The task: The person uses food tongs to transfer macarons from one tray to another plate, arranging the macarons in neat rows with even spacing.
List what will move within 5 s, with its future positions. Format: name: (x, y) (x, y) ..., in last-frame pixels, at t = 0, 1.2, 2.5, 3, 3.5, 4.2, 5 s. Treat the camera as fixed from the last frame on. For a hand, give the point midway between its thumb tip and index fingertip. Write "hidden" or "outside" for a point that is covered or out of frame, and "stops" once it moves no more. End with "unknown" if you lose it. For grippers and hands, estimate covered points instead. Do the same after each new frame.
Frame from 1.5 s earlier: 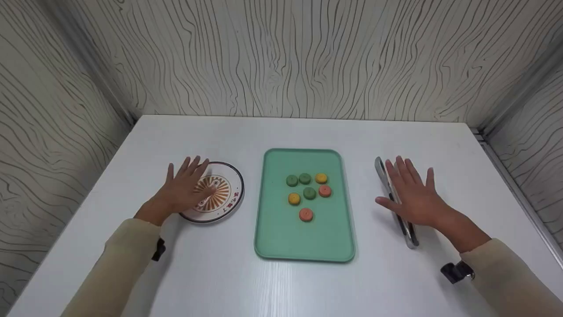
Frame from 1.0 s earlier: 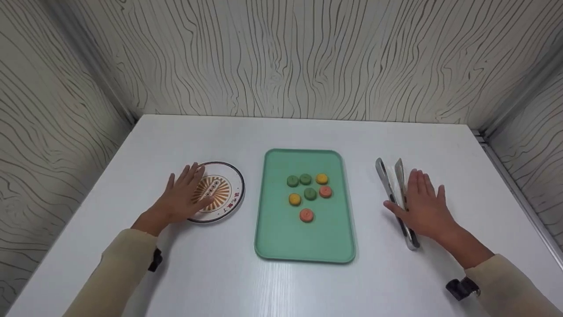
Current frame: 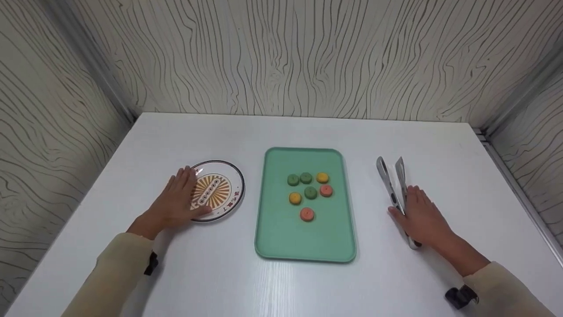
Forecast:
metal food tongs: (399, 200) (399, 199) (396, 189) (395, 185) (392, 182) (389, 182) (382, 184)

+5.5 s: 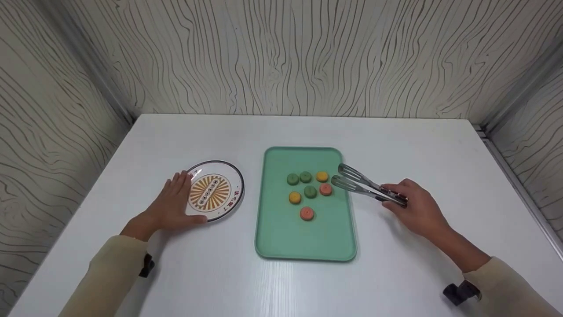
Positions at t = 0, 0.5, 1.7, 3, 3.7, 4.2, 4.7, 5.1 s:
metal food tongs: (372, 188) (366, 192) (356, 195) (354, 194) (353, 194) (352, 191) (347, 183) (338, 177)
pink macaron: (325, 189) (325, 189) (325, 189) (325, 187) (324, 186) (323, 183) (320, 177) (310, 171)
right hand: (389, 204) (384, 208) (374, 209) (372, 208) (371, 209) (371, 206) (366, 199) (357, 192)

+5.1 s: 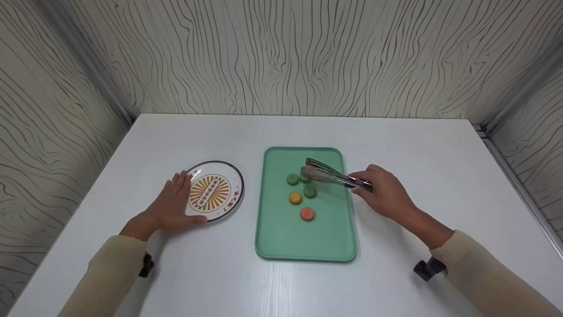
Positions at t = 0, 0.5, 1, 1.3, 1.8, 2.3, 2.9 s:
metal food tongs: (339, 177) (321, 171) (304, 166) (296, 164) (281, 161) (265, 163) (252, 166)
pink macaron: (311, 171) (293, 163) (276, 160) (269, 158) (255, 157) (240, 158) (227, 162)
right hand: (357, 192) (340, 186) (323, 180) (316, 177) (303, 174) (286, 176) (273, 179)

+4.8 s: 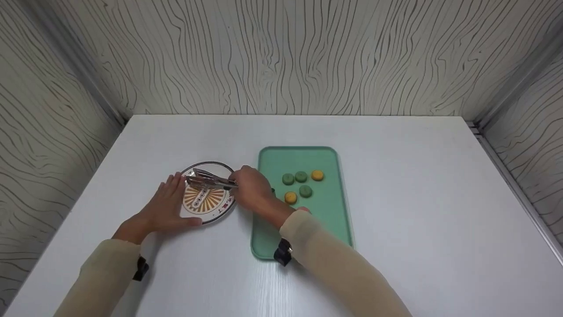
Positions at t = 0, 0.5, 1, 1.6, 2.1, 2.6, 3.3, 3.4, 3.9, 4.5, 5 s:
metal food tongs: (216, 181) (216, 181) (216, 181) (216, 182) (218, 182) (225, 182) (236, 185) (236, 184) (242, 180) (255, 174) (263, 173)
right hand: (239, 193) (238, 193) (239, 193) (240, 194) (242, 195) (250, 198) (256, 199) (256, 199) (260, 193) (274, 187) (281, 185)

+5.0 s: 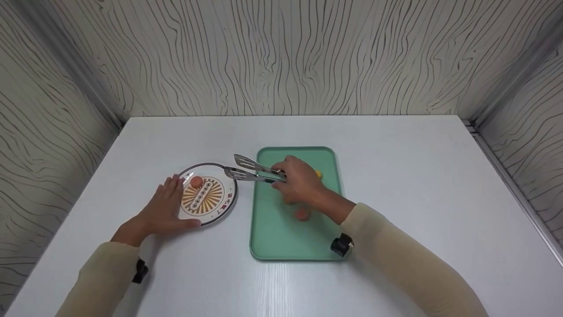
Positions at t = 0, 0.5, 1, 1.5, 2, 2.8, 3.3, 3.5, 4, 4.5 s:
metal food tongs: (261, 173) (268, 172) (281, 174) (294, 174) (307, 179) (325, 179) (333, 179) (336, 178) stops
right hand: (279, 186) (288, 186) (301, 187) (313, 189) (326, 193) (345, 194) (353, 194) stops

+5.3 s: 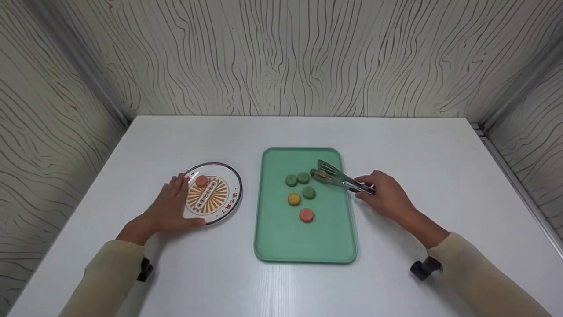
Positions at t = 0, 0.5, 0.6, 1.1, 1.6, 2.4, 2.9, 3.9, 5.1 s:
metal food tongs: (345, 180) (346, 180) (346, 180) (345, 181) (342, 181) (341, 174) (336, 171) (312, 172) (280, 168)
yellow macaron: (321, 174) (322, 173) (322, 172) (322, 173) (319, 173) (319, 166) (314, 163) (290, 165) (257, 162)
right hand: (362, 196) (363, 197) (363, 197) (363, 197) (360, 196) (360, 190) (356, 187) (332, 187) (301, 183)

